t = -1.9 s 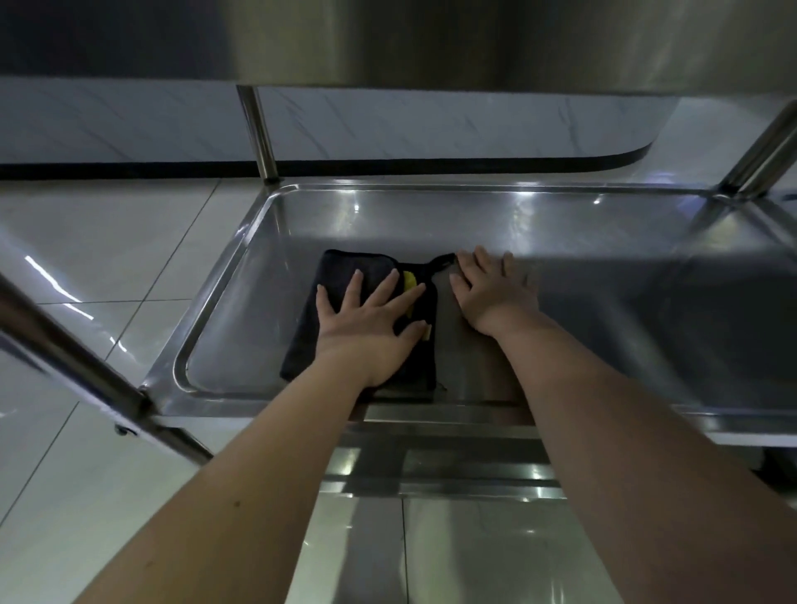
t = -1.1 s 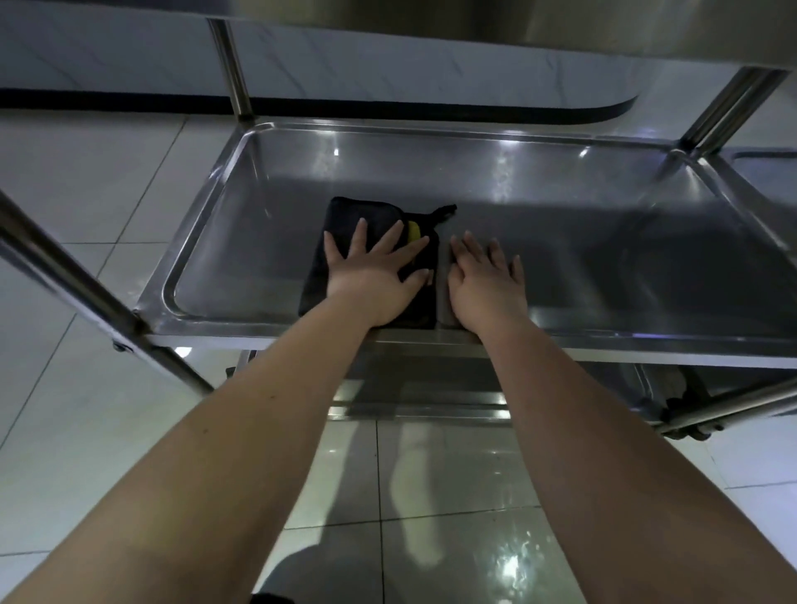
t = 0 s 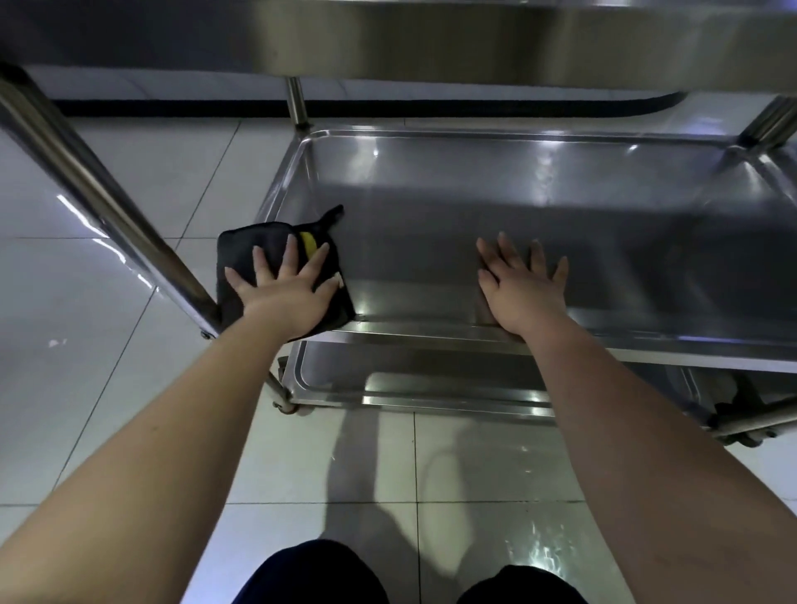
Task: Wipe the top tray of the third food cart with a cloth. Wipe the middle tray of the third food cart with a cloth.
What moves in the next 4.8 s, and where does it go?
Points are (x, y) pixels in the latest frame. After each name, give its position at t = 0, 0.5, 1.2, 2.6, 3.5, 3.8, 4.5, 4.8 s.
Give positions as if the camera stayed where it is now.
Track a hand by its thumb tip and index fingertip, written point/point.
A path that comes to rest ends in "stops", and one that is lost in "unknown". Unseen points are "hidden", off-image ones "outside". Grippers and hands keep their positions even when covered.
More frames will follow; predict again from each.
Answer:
dark gray and yellow cloth: (283, 278) (433, 294) (431, 290) (696, 461) (620, 368) (598, 355) (609, 337) (624, 330)
left hand: (338, 277)/(325, 244) (482, 301)/(477, 272) (402, 316)/(364, 296) (672, 456)/(660, 446) (539, 354)/(535, 328) (530, 350)/(530, 326) stops
right hand: (483, 270)/(481, 240) (499, 262)/(494, 248) (404, 277)/(380, 251) (747, 430)/(725, 411) (582, 356)/(589, 335) (569, 352)/(570, 330) (580, 332)/(582, 312) (591, 319)/(600, 302)

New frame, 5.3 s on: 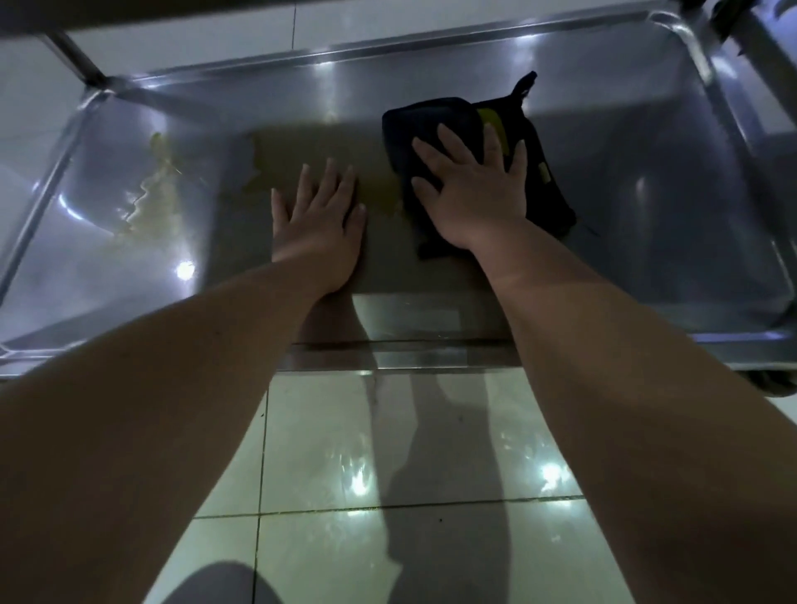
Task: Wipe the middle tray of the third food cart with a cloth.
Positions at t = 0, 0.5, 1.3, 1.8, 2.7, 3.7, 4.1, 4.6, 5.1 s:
dark gray and yellow cloth: (476, 171) (596, 155) (562, 202) (435, 240) (412, 252) (396, 205) (294, 176) (396, 200) (214, 241)
left hand: (356, 203)/(344, 162) (366, 202)/(358, 161) (349, 195)/(348, 155) (474, 238)/(462, 186) (454, 282)/(455, 231) (434, 224)/(445, 180) (323, 181)/(316, 147) (437, 225)/(443, 178) (248, 258)/(248, 213)
right hand: (414, 176)/(418, 136) (525, 148)/(545, 110) (488, 197)/(507, 154) (516, 237)/(517, 197) (494, 253)/(501, 204) (461, 236)/(474, 186) (466, 230)/(473, 187) (462, 232)/(471, 186) (449, 230)/(472, 188)

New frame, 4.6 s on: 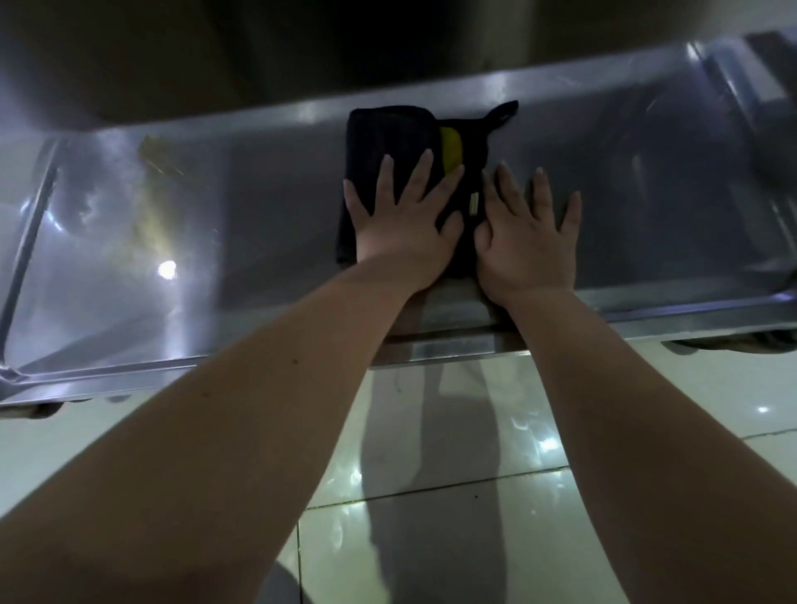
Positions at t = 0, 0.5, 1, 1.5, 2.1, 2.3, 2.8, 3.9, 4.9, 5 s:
dark gray and yellow cloth: (413, 189) (231, 244) (269, 252) (124, 293) (155, 283) (82, 300) (52, 284) (219, 210) (184, 360) (77, 407)
left hand: (457, 213)/(459, 165) (268, 259)/(263, 213) (319, 270)/(318, 219) (175, 305)/(161, 258) (200, 309)/(188, 254) (131, 316)/(120, 267) (89, 295)/(87, 249) (260, 240)/(264, 197) (111, 361)/(89, 363) (10, 406)/outside
right hand: (482, 218)/(487, 171) (469, 216)/(488, 173) (345, 266)/(340, 215) (323, 271)/(330, 223) (324, 273)/(324, 226) (327, 271)/(328, 225) (246, 262)/(249, 215) (246, 245)/(273, 186) (182, 291)/(183, 283) (133, 337)/(111, 323)

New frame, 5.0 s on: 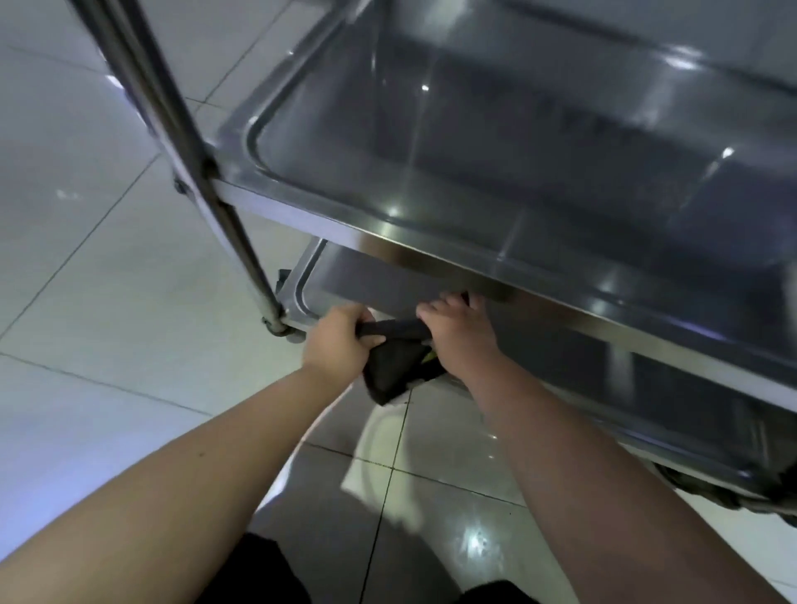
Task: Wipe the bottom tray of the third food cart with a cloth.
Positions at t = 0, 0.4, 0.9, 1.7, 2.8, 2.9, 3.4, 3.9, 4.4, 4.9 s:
dark gray and yellow cloth: (400, 354) (167, 297) hidden hidden hidden hidden outside outside hidden outside
left hand: (377, 339)/(371, 333) (33, 265)/(41, 238) unknown
right hand: (431, 331)/(422, 318) (242, 311)/(223, 282) unknown

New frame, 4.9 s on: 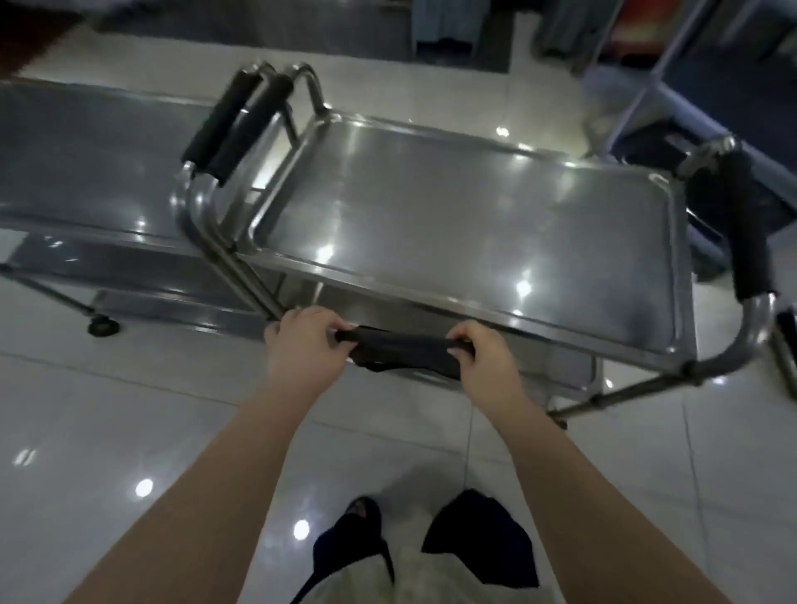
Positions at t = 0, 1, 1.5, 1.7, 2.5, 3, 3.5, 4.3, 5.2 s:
dark gray and yellow cloth: (406, 351) (530, 346) (533, 343) (529, 340) (510, 331) (560, 335) (504, 315) (494, 336) (526, 328)
left hand: (349, 337)/(349, 330) (477, 317)/(482, 300) (483, 321)/(488, 303) (483, 322)/(488, 303) (478, 315)/(484, 297) (465, 299)/(469, 282) (461, 299)/(466, 283) (460, 302)/(465, 286) (417, 293)/(421, 277)
right hand: (454, 349)/(448, 343) (505, 332)/(511, 312) (509, 331)/(522, 317) (514, 317)/(526, 299) (484, 315)/(492, 296) (533, 318)/(541, 303) (477, 307)/(483, 288) (467, 325)/(478, 305) (499, 313)/(515, 299)

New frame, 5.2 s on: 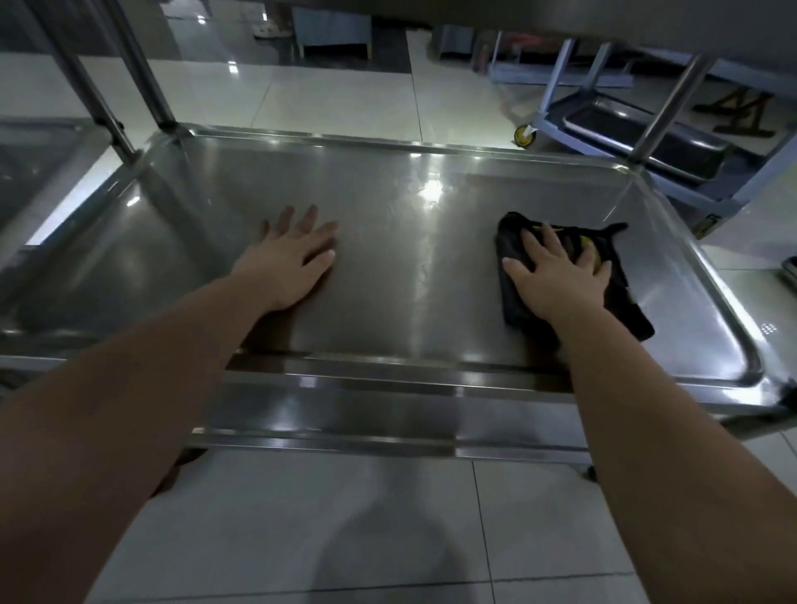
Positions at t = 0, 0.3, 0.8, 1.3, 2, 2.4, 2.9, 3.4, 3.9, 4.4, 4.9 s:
dark gray and yellow cloth: (568, 279) (406, 265) (546, 261) (492, 302) (387, 306) (358, 299) (267, 292) (312, 288) (185, 282) (111, 299) (254, 255)
left hand: (327, 248)/(333, 218) (318, 253)/(319, 221) (324, 255)/(330, 224) (317, 255)/(319, 227) (374, 280)/(390, 255) (410, 296)/(390, 254) (317, 283)/(301, 241) (363, 290)/(361, 251) (239, 277)/(228, 239) (161, 301)/(149, 254) (304, 261)/(307, 231)
right hand: (508, 259)/(527, 231) (345, 254)/(359, 221) (493, 233)/(515, 212) (435, 282)/(450, 249) (426, 291)/(426, 263) (415, 271)/(416, 242) (371, 278)/(376, 246) (374, 283)/(379, 248) (293, 283)/(304, 249) (280, 285)/(294, 250) (306, 286)/(317, 246)

